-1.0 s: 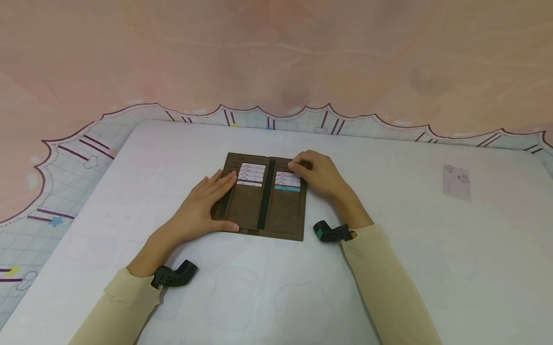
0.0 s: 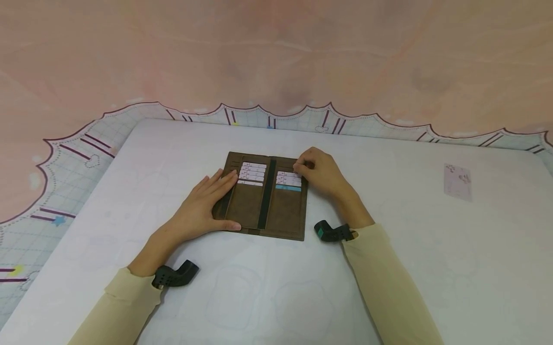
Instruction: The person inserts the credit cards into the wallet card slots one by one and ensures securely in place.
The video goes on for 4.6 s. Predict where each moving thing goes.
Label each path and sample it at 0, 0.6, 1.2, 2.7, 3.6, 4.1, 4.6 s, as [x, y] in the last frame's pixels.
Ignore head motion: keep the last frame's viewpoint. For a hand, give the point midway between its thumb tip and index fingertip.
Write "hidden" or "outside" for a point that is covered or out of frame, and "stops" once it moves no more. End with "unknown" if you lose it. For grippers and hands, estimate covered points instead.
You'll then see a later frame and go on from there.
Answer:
right hand: [290, 170] [290, 167] [337, 149] [459, 169] [448, 175] stops

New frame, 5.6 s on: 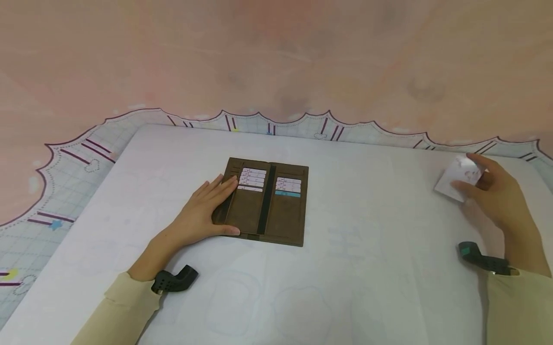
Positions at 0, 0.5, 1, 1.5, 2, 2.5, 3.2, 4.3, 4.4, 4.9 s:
pale pink patterned card: [457, 178] [431, 161] [392, 151] [359, 148] [334, 149] [317, 151] [300, 157] [294, 163] stops
right hand: [453, 165] [427, 151] [389, 141] [357, 138] [333, 139] [318, 142] [303, 147] [296, 152] stops

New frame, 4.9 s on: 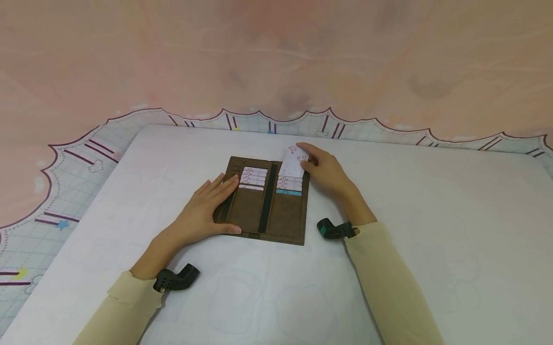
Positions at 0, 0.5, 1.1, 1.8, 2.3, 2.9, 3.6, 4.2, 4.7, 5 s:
pale pink patterned card: [294, 163] [293, 164] [291, 169] [292, 170] [292, 171] stops
right hand: [293, 153] [292, 153] [288, 160] [284, 167] [284, 168] [284, 170] [284, 172] stops

